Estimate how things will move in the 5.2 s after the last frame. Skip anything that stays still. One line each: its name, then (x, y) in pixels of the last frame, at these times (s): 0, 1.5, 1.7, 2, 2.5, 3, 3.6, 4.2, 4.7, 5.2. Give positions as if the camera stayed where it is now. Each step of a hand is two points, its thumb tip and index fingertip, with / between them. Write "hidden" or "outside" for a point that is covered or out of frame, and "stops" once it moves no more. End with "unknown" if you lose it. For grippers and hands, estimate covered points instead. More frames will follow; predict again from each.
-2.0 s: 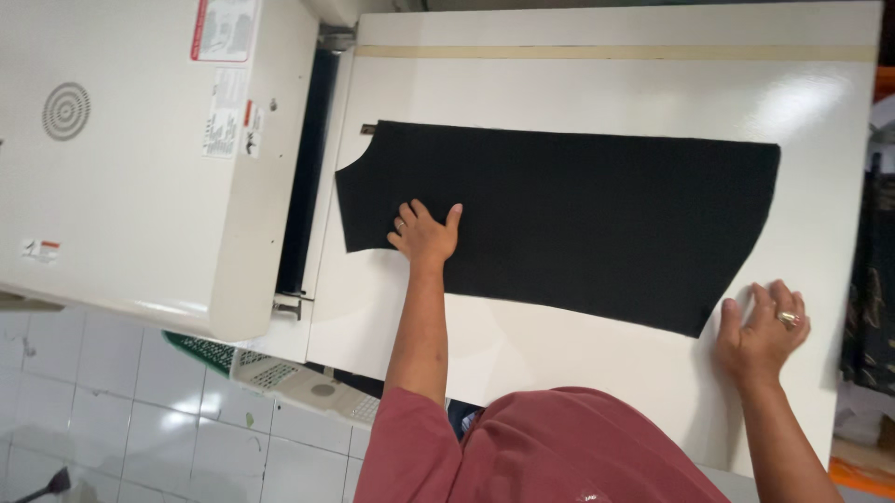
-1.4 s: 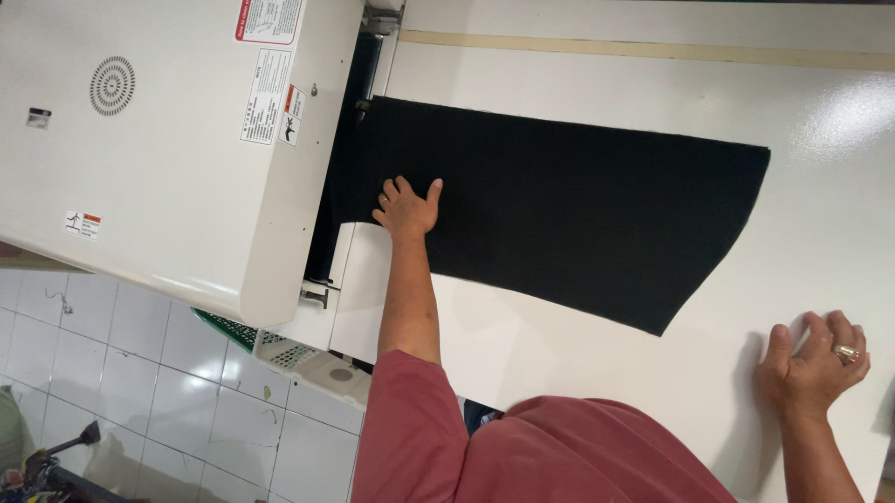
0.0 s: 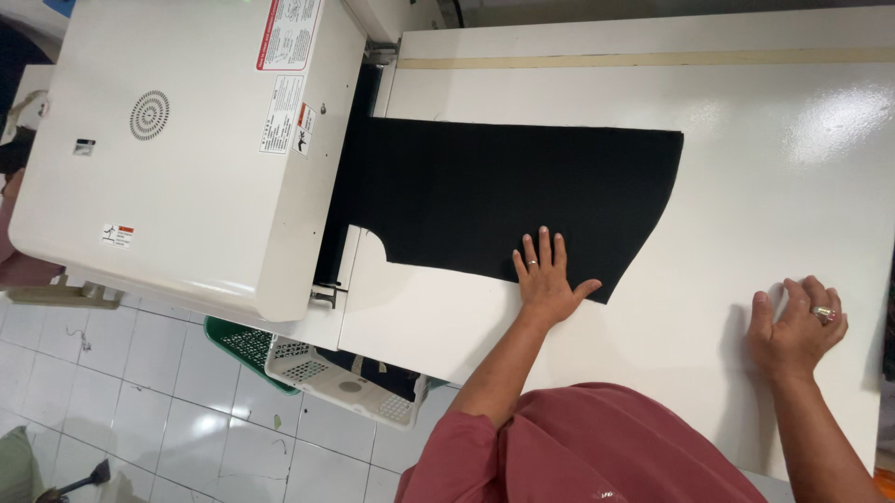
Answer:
black-backed batik garment panel: (496, 203) (564, 194) stops
black-backed batik garment panel: outside outside outside outside outside (736, 239) (713, 227) (723, 233) (729, 231) (734, 242)
left hand: (599, 279)/(556, 234) (536, 323)/(490, 293) (526, 326)/(482, 299) (526, 322)/(482, 296) (526, 322)/(483, 296) (530, 322)/(488, 295) (522, 318)/(480, 293) (524, 321)/(482, 294) (525, 320)/(483, 294) (566, 326)/(537, 294)
right hand: (761, 300)/(789, 290) outside outside outside outside (700, 284)/(714, 281) (773, 267)/(791, 263) (768, 267)/(777, 271) (844, 252)/(838, 254) outside

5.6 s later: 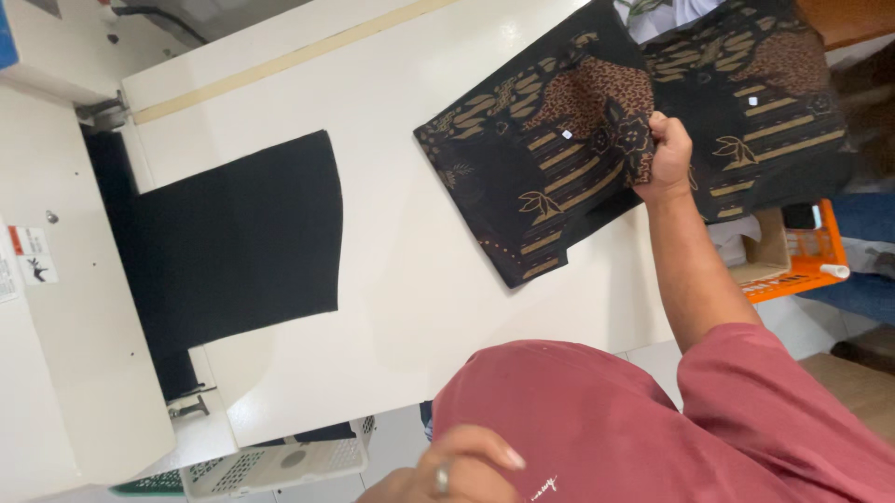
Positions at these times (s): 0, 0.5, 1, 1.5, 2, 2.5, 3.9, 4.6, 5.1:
black-backed batik garment panel: (538, 147) (527, 153) (536, 168) (502, 181) (501, 179) (501, 179) (498, 179) (459, 186) (451, 193)
left hand: (499, 489)/outside (549, 492)/outside (527, 496)/outside (526, 488)/(568, 429) outside outside (431, 236)/(372, 232) (354, 254)/(308, 263) (353, 262)/(305, 266)
right hand: (656, 120)/(641, 122) (633, 125)/(624, 132) (397, 182)/(397, 189) (508, 224)/(507, 210) (592, 230)/(600, 222) (590, 226)/(595, 221) (588, 227)/(593, 221) (548, 191)/(573, 147) (556, 197)/(586, 154)

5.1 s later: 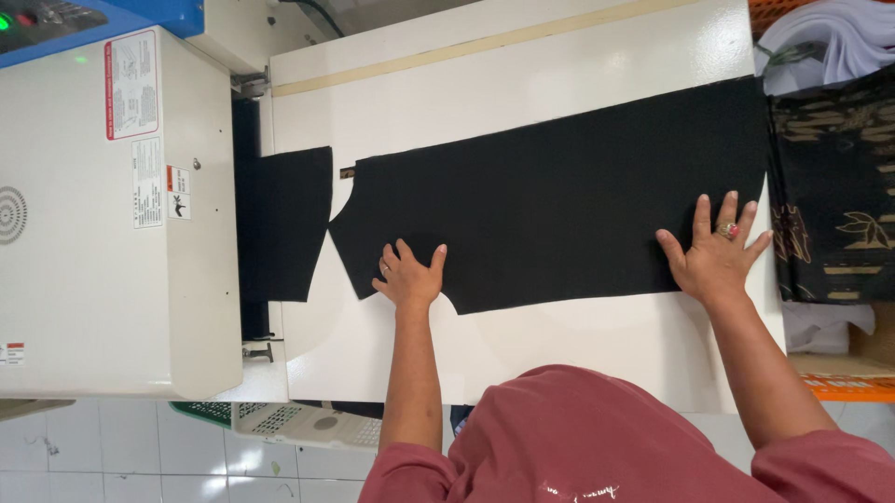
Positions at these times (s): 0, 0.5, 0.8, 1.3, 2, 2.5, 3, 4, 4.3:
black-backed batik garment panel: (552, 207) (542, 210) (524, 212) (522, 216) (522, 214) (528, 208) (511, 203) (488, 200) (480, 197)
left hand: (441, 250)/(396, 243) (436, 245)/(393, 239) (436, 243)/(394, 239) (437, 249)/(397, 243) (444, 245)/(400, 237) (446, 216)/(401, 212) (426, 210)/(382, 204) (434, 192)/(389, 190) (426, 189)/(383, 188)
right hand: (660, 235)/(704, 199) (675, 233)/(716, 202) (677, 192)/(677, 190) (725, 122)/(717, 103) (741, 132)/(742, 105) (737, 240)/(748, 224) (741, 235)/(755, 222) (726, 227)/(751, 206) (732, 229)/(757, 210)

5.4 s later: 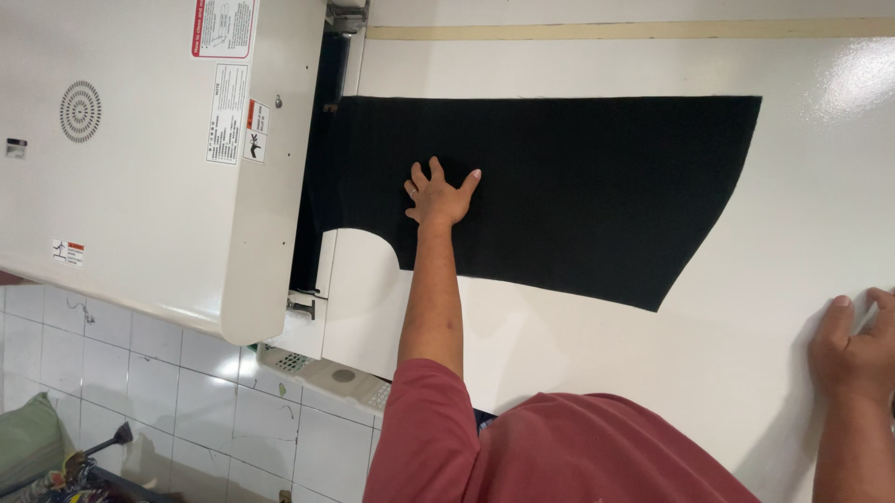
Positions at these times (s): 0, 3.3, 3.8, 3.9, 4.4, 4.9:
black-backed batik garment panel: (531, 191) (420, 193) stops
left hand: (478, 172)/(433, 158) (510, 305)/(466, 273) (513, 301)/(468, 269) (512, 299)/(467, 267) (500, 289)/(450, 264) (507, 293)/(456, 263)

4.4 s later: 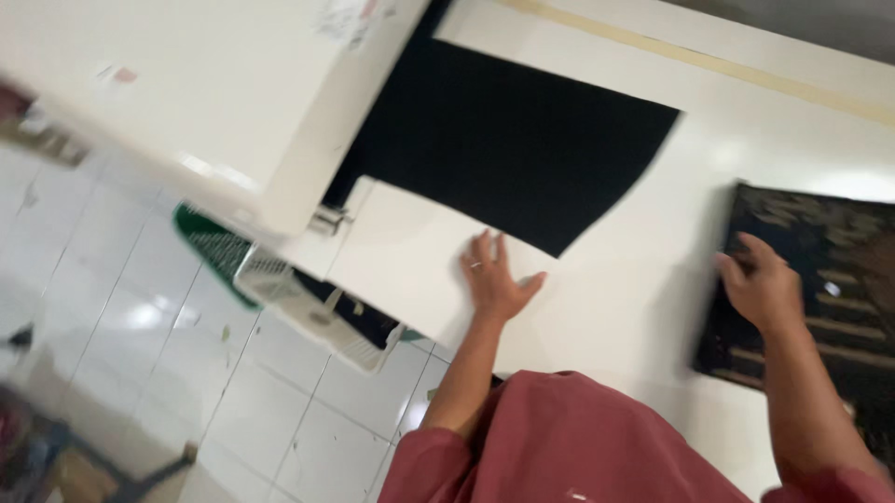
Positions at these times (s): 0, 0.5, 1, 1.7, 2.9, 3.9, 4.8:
black-backed batik garment panel: (811, 293) (791, 305) (792, 307) (826, 306) (810, 311) (800, 303) (783, 293)
small white sticker: hidden (815, 309) (815, 309) (835, 312) (822, 320) (867, 319) (856, 306)
left hand: (541, 276)/(498, 236) (547, 281)/(509, 235) (549, 283)/(515, 237) (712, 357)/(736, 299) (699, 361)/(722, 308) (691, 359)/(711, 305) (685, 359)/(699, 305)
right hand: (724, 262)/(749, 241) outside outside (847, 318)/(850, 308) (828, 328)/(841, 302) (870, 319)/(881, 321) (863, 310)/outside

